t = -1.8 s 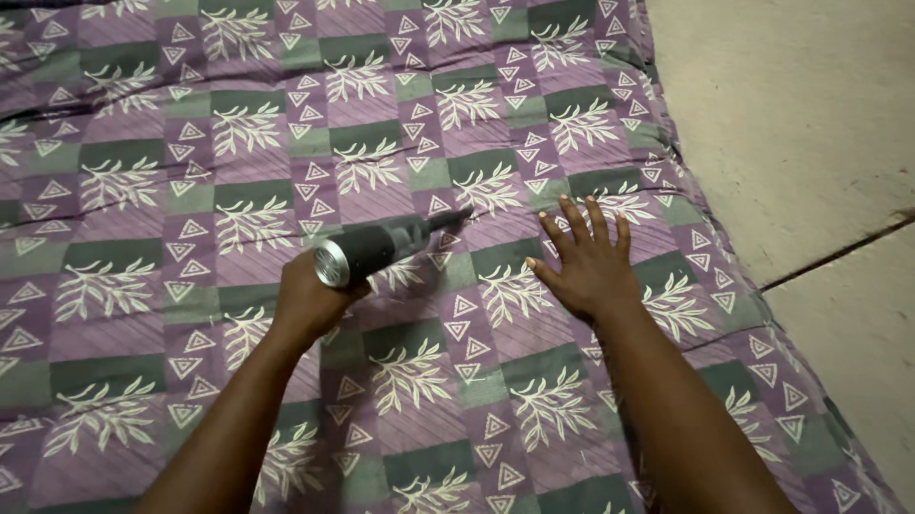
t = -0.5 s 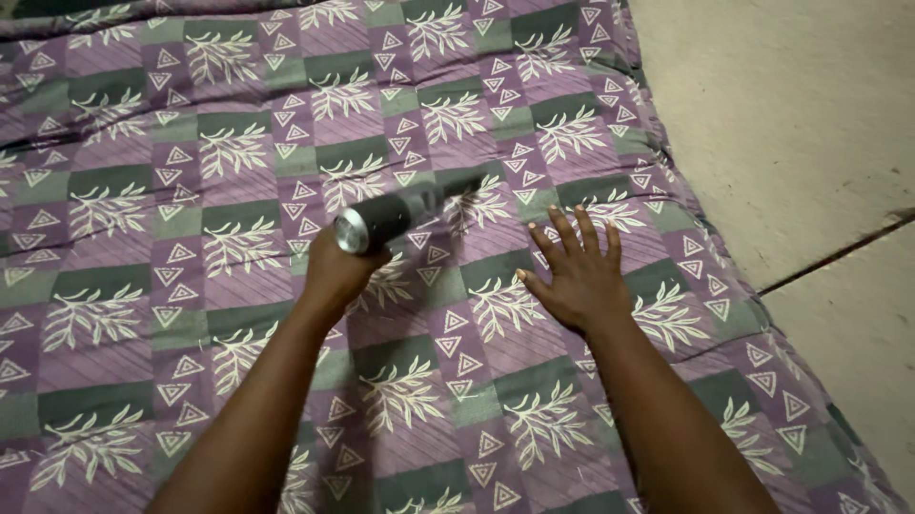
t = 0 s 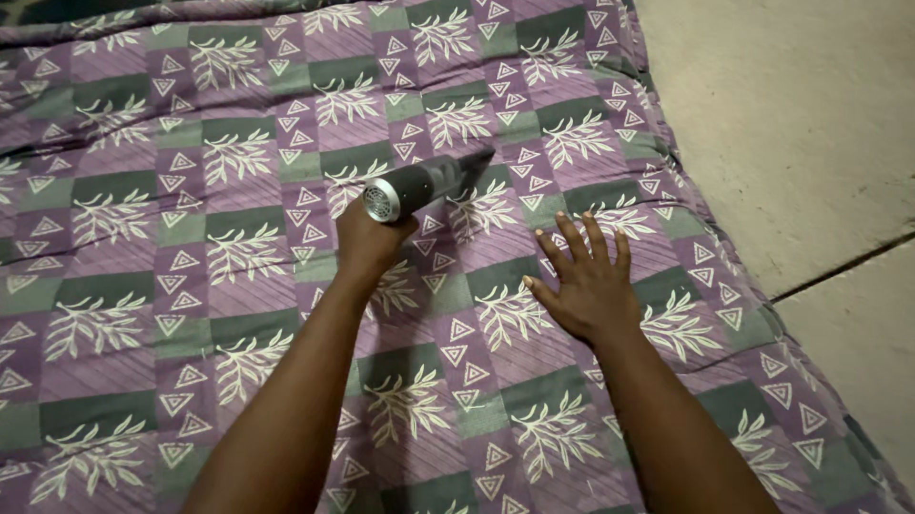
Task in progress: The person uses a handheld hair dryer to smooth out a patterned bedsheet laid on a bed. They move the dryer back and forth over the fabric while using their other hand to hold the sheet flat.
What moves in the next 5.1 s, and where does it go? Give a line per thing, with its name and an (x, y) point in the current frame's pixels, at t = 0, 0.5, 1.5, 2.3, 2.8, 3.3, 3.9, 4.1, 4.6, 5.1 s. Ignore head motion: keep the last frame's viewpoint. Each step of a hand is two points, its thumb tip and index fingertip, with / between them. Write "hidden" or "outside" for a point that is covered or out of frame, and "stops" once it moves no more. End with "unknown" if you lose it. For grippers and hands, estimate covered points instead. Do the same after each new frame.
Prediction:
black and silver handheld dryer with nozzle: (419, 183) (418, 224) (441, 172) (452, 184) (462, 194) (466, 213) (481, 192) (486, 195) (515, 171) (524, 140)
left hand: (413, 226)/(394, 200) (406, 261)/(395, 235) (439, 214)/(421, 192) (445, 227)/(426, 202) (451, 233)/(435, 208) (451, 257)/(444, 236) (472, 237)/(461, 220) (473, 237)/(462, 215) (501, 215)/(486, 197) (515, 180)/(497, 155)
right hand: (528, 282)/(542, 231) (528, 283)/(542, 233) (530, 283)/(543, 235) (528, 280)/(543, 235) (527, 281)/(543, 235) (529, 282)/(544, 234) (590, 261)/(610, 214) stops

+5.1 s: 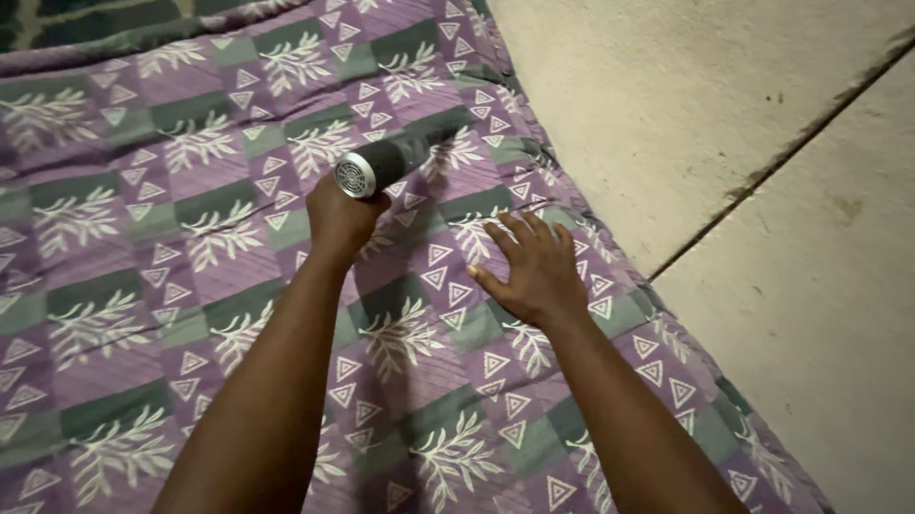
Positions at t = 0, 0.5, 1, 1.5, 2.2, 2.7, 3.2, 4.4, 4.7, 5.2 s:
black and silver handheld dryer with nozzle: (389, 160) (399, 196) (419, 179) (441, 141) (434, 115) (456, 138) (474, 122) (509, 116) (488, 90) (502, 108)
left hand: (388, 202)/(365, 179) (385, 241)/(374, 221) (413, 227)/(401, 209) (427, 179)/(411, 164) (428, 152)/(408, 126) (443, 178)/(430, 160) (466, 161)/(452, 136) (499, 146)/(486, 124) (483, 125)/(463, 102) (498, 148)/(487, 124)
right hand: (473, 272)/(489, 223) (469, 271)/(487, 223) (472, 272)/(488, 224) (490, 261)/(525, 206) (489, 259)/(524, 213) stops

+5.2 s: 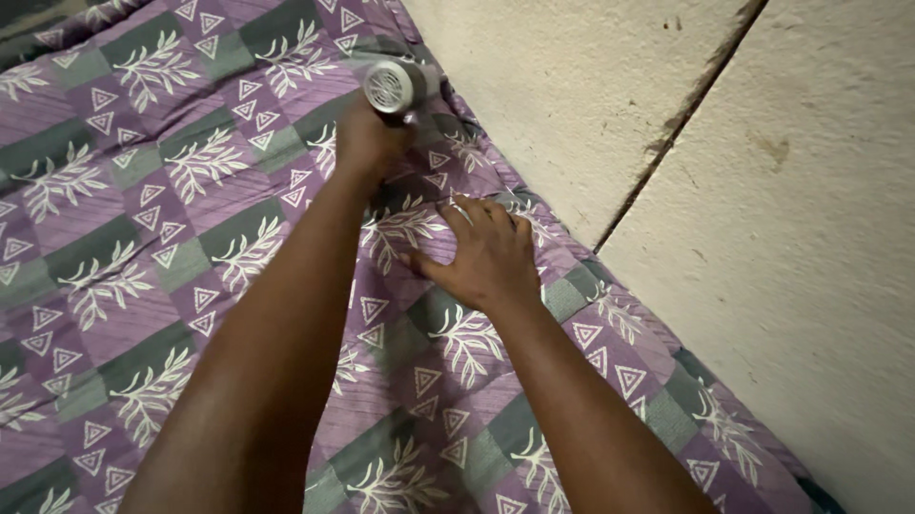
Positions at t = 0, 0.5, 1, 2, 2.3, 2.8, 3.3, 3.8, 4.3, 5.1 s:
black and silver handheld dryer with nozzle: (406, 84) (441, 143) (436, 137) (452, 149) (472, 127) (447, 137) (429, 127) (395, 113) (391, 173) (358, 172)
left hand: (412, 131)/(394, 105) (440, 194)/(426, 155) (431, 179)/(420, 159) (444, 198)/(434, 169) (452, 162)/(443, 140) (430, 186)/(417, 170) (410, 173)/(396, 139) (379, 163)/(365, 122) (369, 225)/(359, 191) (345, 222)/(331, 198)
right hand: (409, 260)/(444, 205) (405, 266)/(448, 207) (402, 263)/(449, 202) (416, 267)/(448, 209) (414, 276)/(449, 218) (414, 282)/(447, 224) stops

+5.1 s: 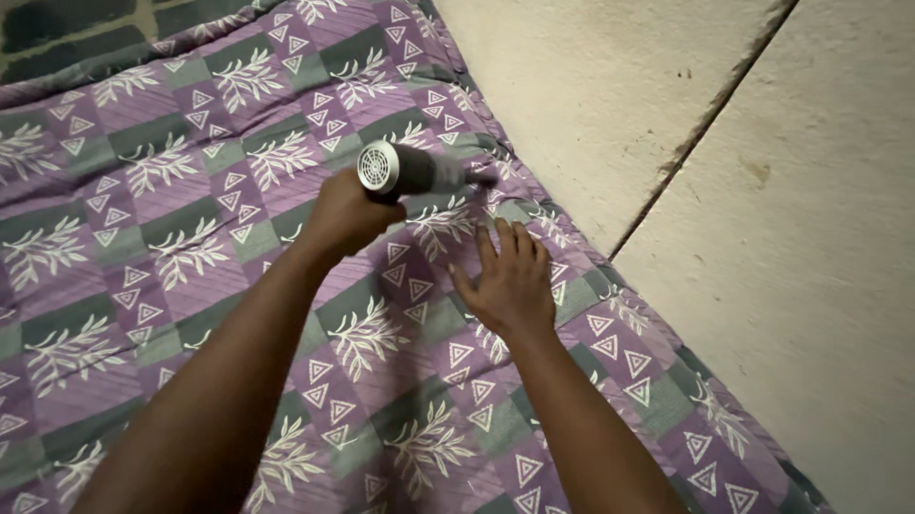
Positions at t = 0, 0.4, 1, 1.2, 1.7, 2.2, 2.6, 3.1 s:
black and silver handheld dryer with nozzle: (416, 171) (430, 189) (416, 185) (399, 199) (394, 194) (372, 177) (372, 204) (382, 204)
left hand: (401, 212)/(390, 191) (415, 234)/(405, 210) (404, 227)/(391, 198) (381, 245)/(377, 228) (375, 239)/(368, 221) (367, 223)/(352, 200) (356, 250)/(351, 232) (367, 252)/(364, 232)

